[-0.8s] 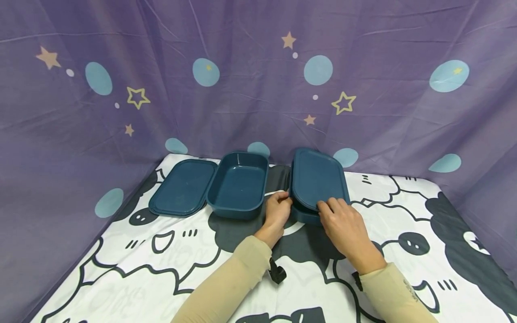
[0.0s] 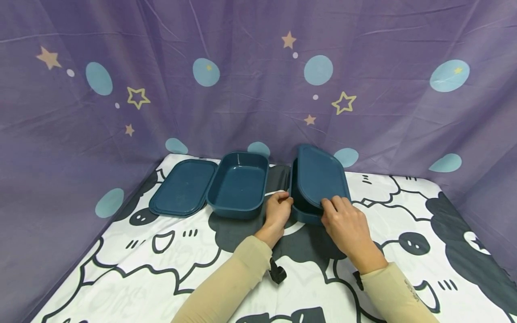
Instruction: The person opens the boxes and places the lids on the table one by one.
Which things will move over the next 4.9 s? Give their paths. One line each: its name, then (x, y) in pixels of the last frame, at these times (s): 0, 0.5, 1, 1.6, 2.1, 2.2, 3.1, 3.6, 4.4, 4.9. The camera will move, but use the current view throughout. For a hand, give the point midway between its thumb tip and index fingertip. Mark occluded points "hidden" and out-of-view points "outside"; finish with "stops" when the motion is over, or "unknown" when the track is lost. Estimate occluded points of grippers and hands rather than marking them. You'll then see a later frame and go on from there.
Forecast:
dark teal plastic lid: (322, 176) (324, 175) (325, 174) (327, 174) (327, 173) (328, 173) (330, 171) (332, 170) (338, 169) (343, 168)
right hand: (320, 206) (323, 205) (325, 206) (325, 205) (328, 205) (328, 204) (331, 202) (335, 201) (342, 199) (346, 199)

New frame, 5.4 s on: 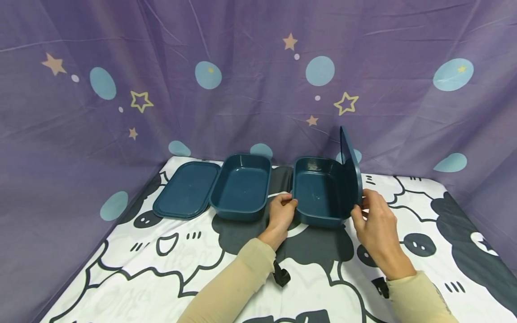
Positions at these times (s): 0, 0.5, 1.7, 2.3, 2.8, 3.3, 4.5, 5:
dark teal plastic lid: (351, 169) (354, 170) (361, 170) (363, 170) (365, 171) (368, 172) (371, 175) (374, 177)
right hand: (354, 200) (357, 200) (364, 199) (367, 198) (370, 199) (373, 200) (376, 202) (378, 203)

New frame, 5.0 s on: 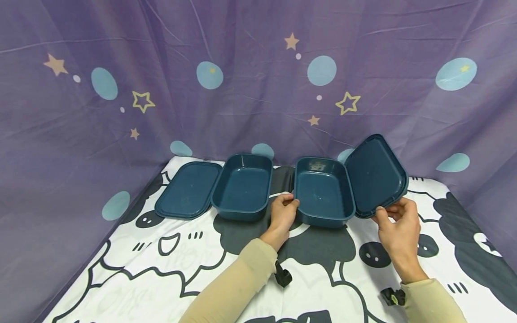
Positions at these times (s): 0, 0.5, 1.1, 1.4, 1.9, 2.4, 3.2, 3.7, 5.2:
dark teal plastic lid: (376, 177) (377, 179) (377, 180) (377, 181) (377, 182) (377, 183) (377, 185) (379, 187) (380, 190)
right hand: (380, 204) (380, 206) (379, 206) (379, 207) (379, 207) (379, 207) (380, 207) (387, 206) (398, 212)

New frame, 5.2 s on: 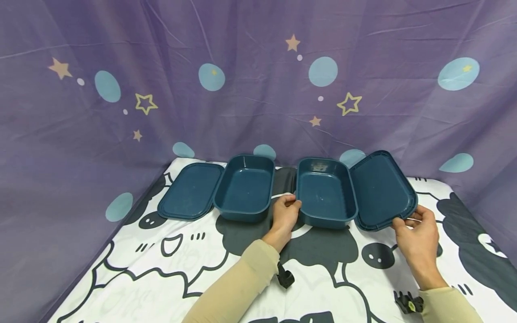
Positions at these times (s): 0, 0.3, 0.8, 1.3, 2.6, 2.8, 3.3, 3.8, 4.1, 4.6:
right hand: (401, 212) (403, 212) (405, 214) (406, 214) (412, 218) (413, 218) stops

